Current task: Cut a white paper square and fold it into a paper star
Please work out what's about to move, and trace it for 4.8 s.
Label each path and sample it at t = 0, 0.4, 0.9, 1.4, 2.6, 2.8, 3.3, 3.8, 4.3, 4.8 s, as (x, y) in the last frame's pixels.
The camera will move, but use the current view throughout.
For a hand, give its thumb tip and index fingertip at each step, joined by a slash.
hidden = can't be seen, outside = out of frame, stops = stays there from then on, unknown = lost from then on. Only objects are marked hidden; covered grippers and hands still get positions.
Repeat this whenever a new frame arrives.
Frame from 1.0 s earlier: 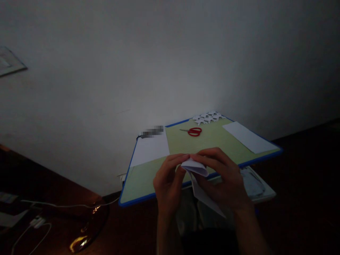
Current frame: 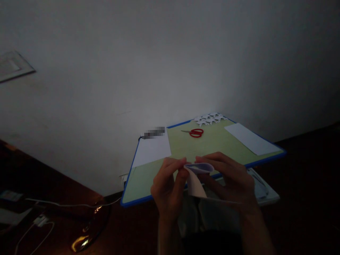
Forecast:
folded white paper: (198, 177) (197, 182) (198, 190) (198, 190) (200, 184) (199, 183) (197, 186) (198, 185) (198, 182) (199, 179)
left hand: (186, 170)/(189, 164) (185, 175)/(187, 169) (185, 181)/(186, 176) (185, 182)/(188, 177) (184, 181)/(186, 184) (189, 185)/(191, 187) (188, 189)/(190, 190) (189, 189)/(191, 191) (193, 196)/(192, 196) (197, 196)/(199, 198)
right hand: (199, 176)/(196, 161) (199, 182)/(195, 167) (200, 186)/(192, 170) (200, 185)/(192, 171) (211, 215)/(195, 176) (199, 191)/(196, 181) (200, 190)/(200, 187) (204, 189)/(207, 188) (209, 188)/(206, 191) (209, 188)/(207, 190)

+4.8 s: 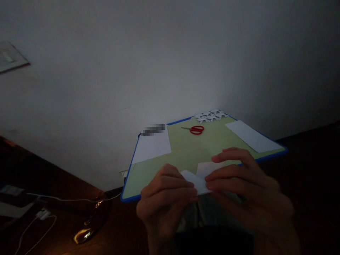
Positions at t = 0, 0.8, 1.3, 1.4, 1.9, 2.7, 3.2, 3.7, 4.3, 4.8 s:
folded white paper: (200, 178) (194, 165) (197, 163) (196, 162) (195, 165) (188, 154) (189, 146) (181, 153) (194, 152) (198, 160)
left hand: (198, 196)/(199, 199) (198, 185)/(206, 186) (188, 179)/(182, 168) (188, 179)/(186, 173) (198, 183)/(203, 187) (198, 176)/(204, 176) (181, 165)/(155, 146) (182, 162)/(181, 166) (191, 164)/(189, 155) (196, 177)/(196, 160)
right hand: (210, 188)/(208, 190) (209, 172)/(206, 175) (213, 167)/(213, 169) (212, 167)/(212, 169) (207, 172)/(206, 176) (197, 160)/(202, 177) (201, 156)/(202, 169) (195, 169)/(203, 178) (202, 167)/(196, 151) (203, 170)/(197, 161)

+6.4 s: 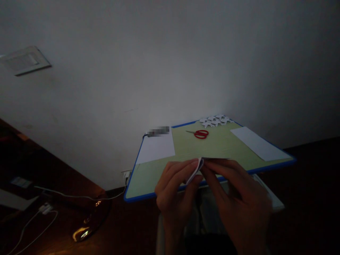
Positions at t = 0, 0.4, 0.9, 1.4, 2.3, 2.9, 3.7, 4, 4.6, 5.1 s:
folded white paper: (200, 164) (187, 166) (194, 168) (203, 172) (201, 178) (200, 179) (208, 186) (206, 178) (193, 171) (195, 172)
left hand: (199, 175)/(202, 166) (187, 169)/(190, 164) (189, 171)/(192, 167) (201, 174)/(206, 172) (193, 183)/(196, 178) (195, 179)/(199, 182) (207, 181)/(198, 190) (198, 170)/(194, 181) (189, 168)/(189, 171) (193, 172)/(195, 175)
right hand: (205, 170)/(200, 166) (198, 180)/(187, 170) (211, 183)/(213, 163) (206, 174)/(203, 171) (212, 175)/(209, 176) (202, 184)/(202, 183) (210, 179)/(204, 173) (209, 173)/(207, 155) (196, 171)/(197, 174) (198, 177)/(196, 175)

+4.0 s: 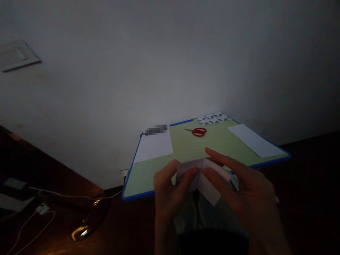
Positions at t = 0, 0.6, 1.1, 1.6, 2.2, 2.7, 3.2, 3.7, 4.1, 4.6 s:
folded white paper: (203, 176) (190, 169) (192, 170) (196, 170) (186, 169) (190, 157) (187, 159) (188, 155) (192, 151) (185, 160)
left hand: (195, 168)/(191, 178) (186, 166)/(186, 169) (190, 169)/(192, 172) (190, 169)/(193, 173) (169, 162)/(168, 165) (176, 158)/(177, 160) (168, 158)/(172, 163) (171, 154)/(174, 159) (178, 153)/(175, 160) (182, 157)/(180, 159)
right hand: (206, 170)/(204, 153) (193, 169)/(194, 172) (195, 175)/(193, 172) (197, 171)/(197, 176) (199, 173)/(198, 175) (199, 155)/(201, 152) (199, 156)/(196, 156) (201, 151)/(200, 156) (188, 159)/(196, 153) (195, 167)/(193, 166)

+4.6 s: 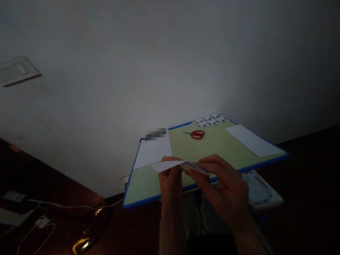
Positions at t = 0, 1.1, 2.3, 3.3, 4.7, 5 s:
folded white paper: (182, 165) (182, 157) (185, 167) (192, 158) (195, 161) (197, 160)
left hand: (179, 163)/(177, 164) (170, 162)/(170, 163) (174, 162)/(177, 162) (179, 165)/(185, 153) (189, 167)/(191, 163) (194, 167)/(197, 158)
right hand: (192, 172)/(190, 171) (197, 161)/(193, 146) (200, 163)/(198, 160) (204, 152)/(206, 138) (195, 161)/(189, 157) (199, 160)/(193, 159)

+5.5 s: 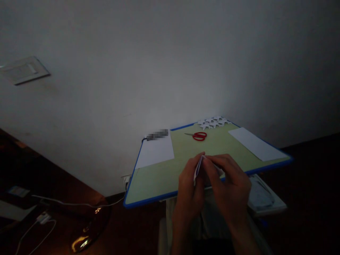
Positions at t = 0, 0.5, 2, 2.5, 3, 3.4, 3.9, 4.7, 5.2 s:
folded white paper: (202, 162) (184, 164) (176, 171) (167, 173) (167, 173) (180, 168) (193, 168) (195, 184) (197, 185)
left hand: (202, 169)/(207, 155) (192, 166)/(187, 149) (169, 172)/(164, 163) (150, 172)/(155, 168) (142, 169)/(160, 164) (159, 161)/(168, 156) (191, 173)/(193, 170) (195, 184)/(196, 186) (196, 185)/(196, 188)
right hand: (206, 161)/(203, 163) (195, 169)/(186, 163) (187, 176)/(183, 171) (191, 174)/(186, 174) (187, 179)/(188, 166) (190, 172)/(187, 169) (196, 172)/(192, 165) (198, 185)/(196, 184) (199, 189)/(195, 186)

